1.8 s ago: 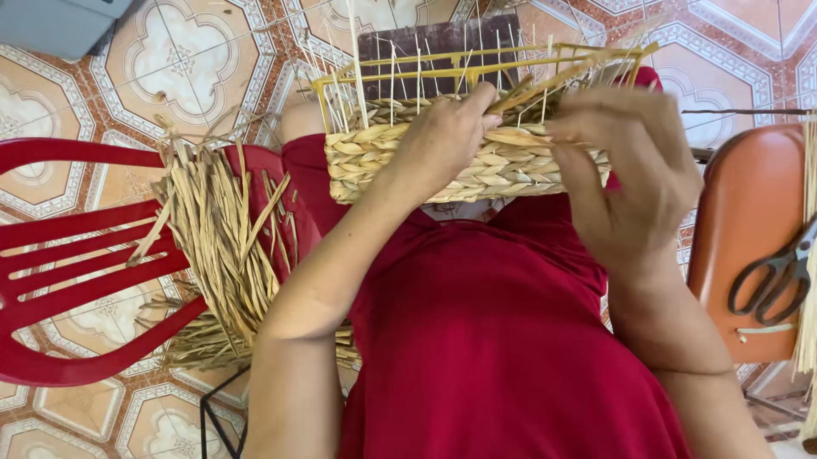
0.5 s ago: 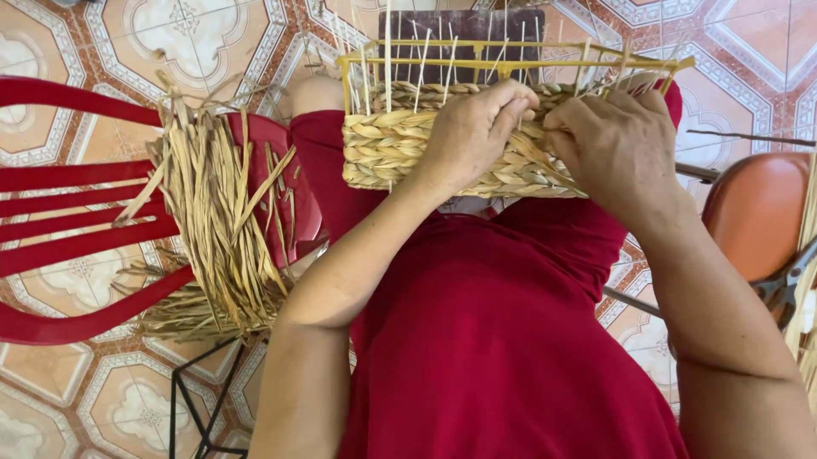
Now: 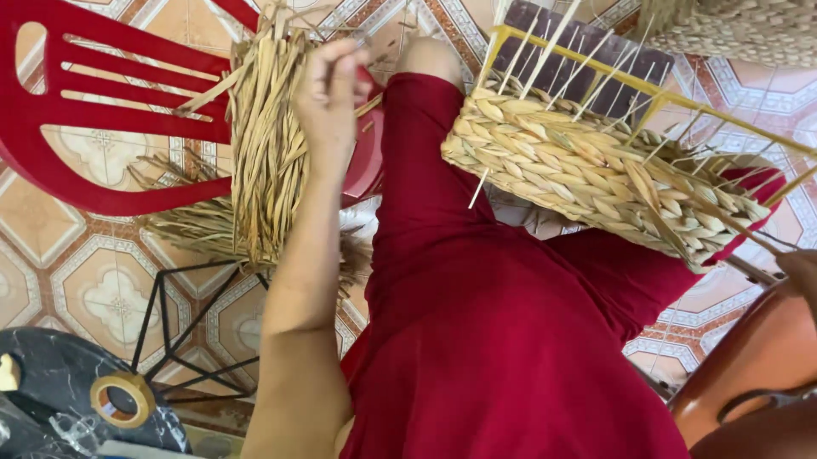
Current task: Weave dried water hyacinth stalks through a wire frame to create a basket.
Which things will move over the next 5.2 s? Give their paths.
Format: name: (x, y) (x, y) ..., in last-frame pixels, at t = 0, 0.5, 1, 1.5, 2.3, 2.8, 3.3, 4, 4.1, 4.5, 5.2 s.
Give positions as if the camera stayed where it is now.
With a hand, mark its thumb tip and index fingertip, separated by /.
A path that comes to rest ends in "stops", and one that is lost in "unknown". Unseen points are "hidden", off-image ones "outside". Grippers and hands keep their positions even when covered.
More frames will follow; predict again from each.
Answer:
woven basket with yellow wire frame: (613, 159) (603, 157) (607, 161) (592, 155) (580, 156) (567, 158) (573, 163) (574, 163) (577, 165) (572, 166) (561, 168)
dried water hyacinth stalk: hidden hidden (332, 46) (701, 210) (792, 274) (796, 246) (743, 210) (754, 217) (755, 219) (755, 240) (655, 244)
left hand: (348, 57)/(351, 43) (321, 140)/(299, 119) (318, 90)/(323, 91) (587, 186)/(600, 165) (643, 167)/(640, 158) (620, 189)/(613, 187) (648, 160)/(646, 148) (647, 165)/(653, 164) (648, 166)/(654, 170) (653, 180)/(641, 182) (636, 181)/(638, 180)
right hand: (743, 253)/(747, 254) (759, 265)/(763, 259) (783, 235)/(766, 226) outside (683, 186)/(697, 178) (648, 181)/(661, 157) (646, 213)/(675, 214) (646, 224)/(637, 223) (667, 221)/(672, 213) (711, 210)/(716, 199) (659, 201)/(667, 194)

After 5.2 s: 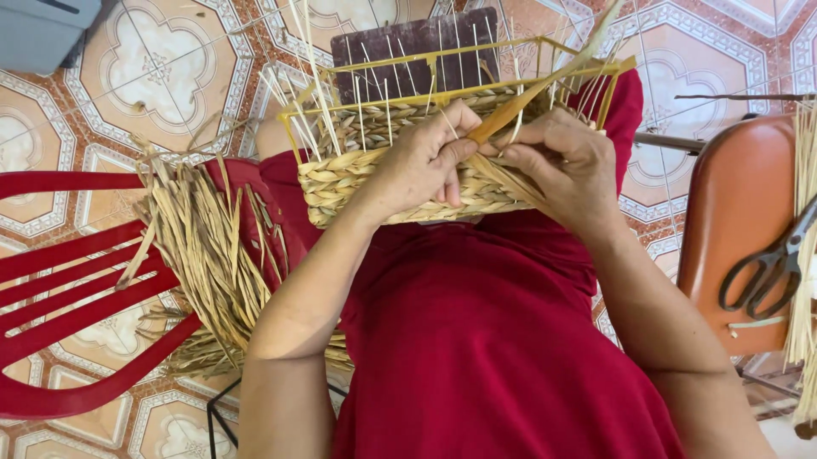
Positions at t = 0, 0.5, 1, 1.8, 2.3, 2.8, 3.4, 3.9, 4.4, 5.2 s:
dried water hyacinth stalk: (523, 187) (544, 211) (545, 206) (540, 185) (535, 156) (605, 135) (584, 101) (572, 83) (571, 88) (598, 134)
left hand: (476, 142)/(479, 140) (491, 145)/(490, 151) (505, 134)/(514, 135) (471, 125)/(472, 101) (490, 115)/(493, 110) (499, 132)/(493, 135) (496, 145)/(497, 128) (500, 134)/(497, 120) (502, 128)/(499, 121) (482, 120)/(488, 111)
right hand: (505, 149)/(507, 140) (523, 161)/(520, 137) (593, 151)/(603, 126) (527, 193)/(546, 148) (519, 153)/(525, 143) (516, 149)/(522, 129) (516, 123)/(520, 110) (570, 138)/(553, 135) (576, 160)/(572, 131) (580, 140)/(601, 138)

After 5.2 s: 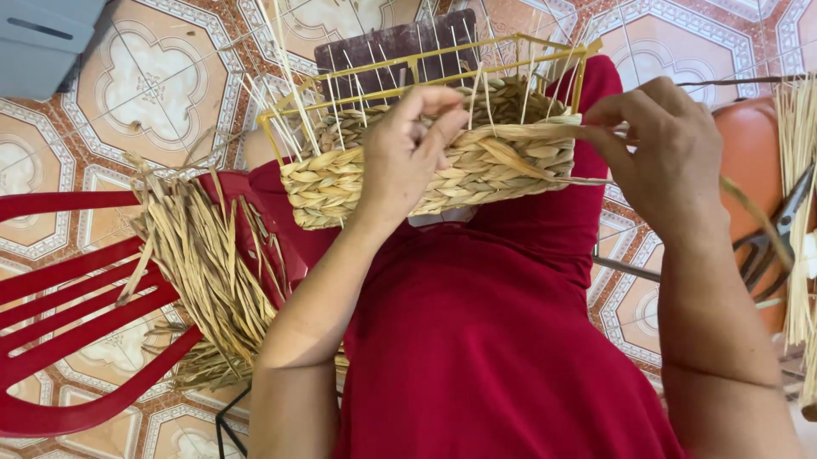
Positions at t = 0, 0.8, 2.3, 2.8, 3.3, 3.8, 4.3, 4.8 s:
dried water hyacinth stalk: (587, 133) (544, 143) (575, 151) (578, 83) (601, 115) (581, 134) (587, 142) (570, 156)
left hand: (470, 124)/(476, 115) (517, 127)/(507, 126) (527, 108)/(522, 105) (532, 132)/(517, 127) (545, 127)/(544, 129) (545, 102)/(551, 100) (562, 143)/(557, 108) (555, 119)/(537, 126)
right hand: (569, 139)/(591, 136) (554, 143)/(542, 133) (578, 160)/(587, 143) (577, 116)/(582, 111) (592, 120)/(587, 114) (589, 137)/(604, 130) (608, 119)/(620, 117) (583, 105)/(575, 85)

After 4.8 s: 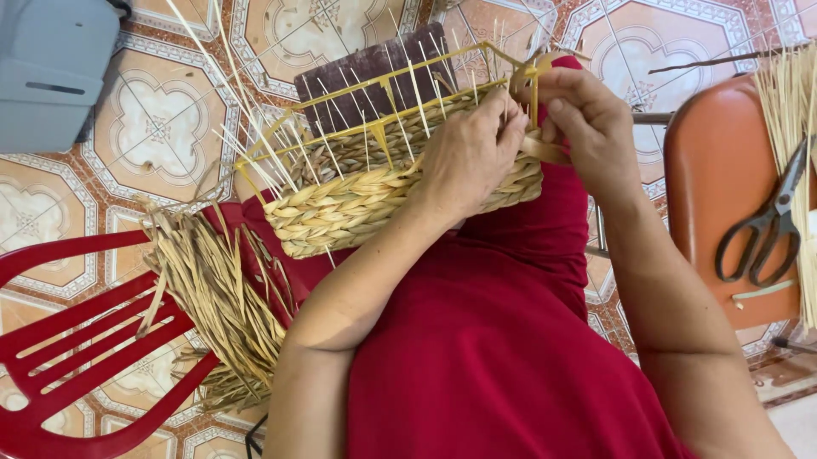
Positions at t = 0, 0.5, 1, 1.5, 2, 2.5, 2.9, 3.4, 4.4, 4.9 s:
woven basket with yellow wire frame: (403, 156) (409, 150) (409, 147) (413, 154) (418, 147) (397, 143) (449, 160) (441, 184) (408, 201) (403, 207)
dried water hyacinth stalk: (546, 150) (553, 142) (558, 141) (564, 136) hidden hidden hidden hidden hidden hidden
left hand: (527, 116)/(511, 123) (526, 100)/(523, 109) (524, 105)/(529, 83) (530, 109)/(545, 90) (577, 90)/(570, 50) (473, 60)/(464, 48) (319, 216)/(308, 200) (355, 249)/(336, 239) (341, 257)/(341, 251) (341, 255)/(340, 251)
right hand: (555, 99)/(544, 80) (576, 76)/(578, 46) (628, 72)/(617, 76) (574, 151)/(583, 120) (581, 99)/(575, 88) (582, 115)/(571, 91) (606, 174)/(565, 111) (544, 224)/(547, 175) (365, 240)/(367, 225) (367, 248)/(353, 236)

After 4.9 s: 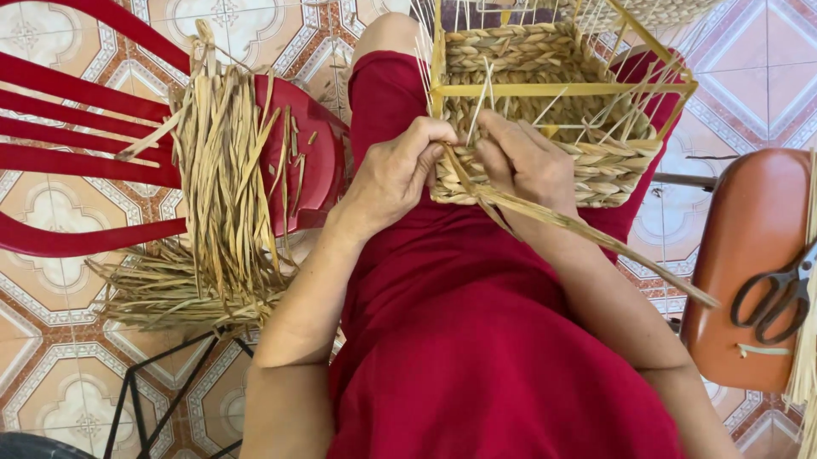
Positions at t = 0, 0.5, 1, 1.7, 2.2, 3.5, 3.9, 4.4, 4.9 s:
woven basket with yellow wire frame: (549, 112) (545, 120) (555, 116) (550, 120) (562, 123) (536, 135) (523, 132) (536, 138) (562, 132)
dried water hyacinth stalk: hidden hidden hidden hidden hidden hidden (180, 131) (546, 214) (602, 161)
left hand: (441, 145)/(447, 138) (459, 144)/(460, 137) (461, 127)/(469, 123) (477, 140)/(472, 131) (513, 144)/(512, 138) (200, 172)/(194, 169) (176, 151)/(179, 145) (445, 235)/(448, 226) (510, 163)/(511, 134)
right hand: (482, 144)/(483, 120) (483, 192)/(480, 173) (512, 191)/(498, 181) (510, 156)/(507, 146) (556, 160)/(574, 154) (600, 199)/(601, 197) (590, 193)/(588, 192) (593, 213)/(579, 193) (751, 270)/(762, 266)

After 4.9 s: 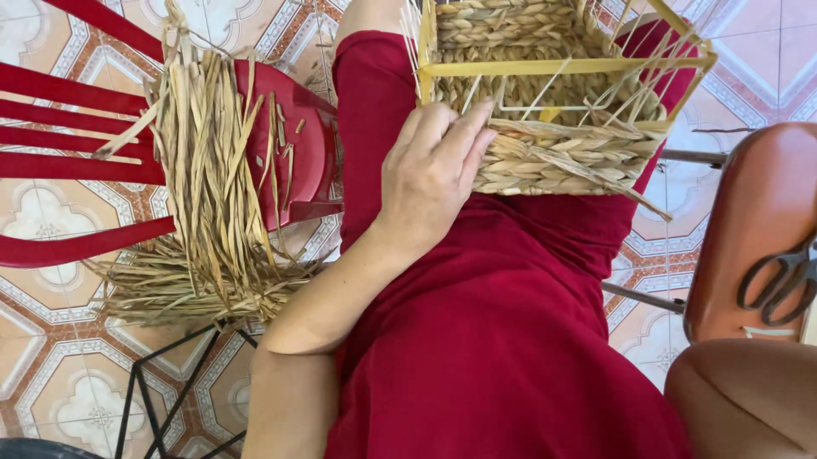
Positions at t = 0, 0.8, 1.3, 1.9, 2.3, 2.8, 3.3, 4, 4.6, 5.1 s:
dried water hyacinth stalk: (587, 129) (571, 136) (570, 140) (533, 142) (539, 157) (547, 177) (562, 186) (557, 170) (641, 83) (661, 44)
left hand: (490, 137)/(488, 106) (469, 155)/(476, 147) (485, 118)/(476, 106) (495, 128)/(489, 118) (502, 133)/(499, 123) (525, 138)/(531, 126) (511, 124)/(519, 109) (514, 111)/(507, 101) (531, 150)/(527, 138) (515, 151)/(514, 136)
right hand: (749, 238)/(760, 233) (508, 142)/(513, 109) (511, 159)/(528, 152) (540, 134)/(550, 105) (517, 155)/(519, 136) (568, 138)/(584, 133) (666, 190)/(679, 189) (548, 170)/(556, 150) (550, 141)/(581, 142) (547, 146)/(531, 130)

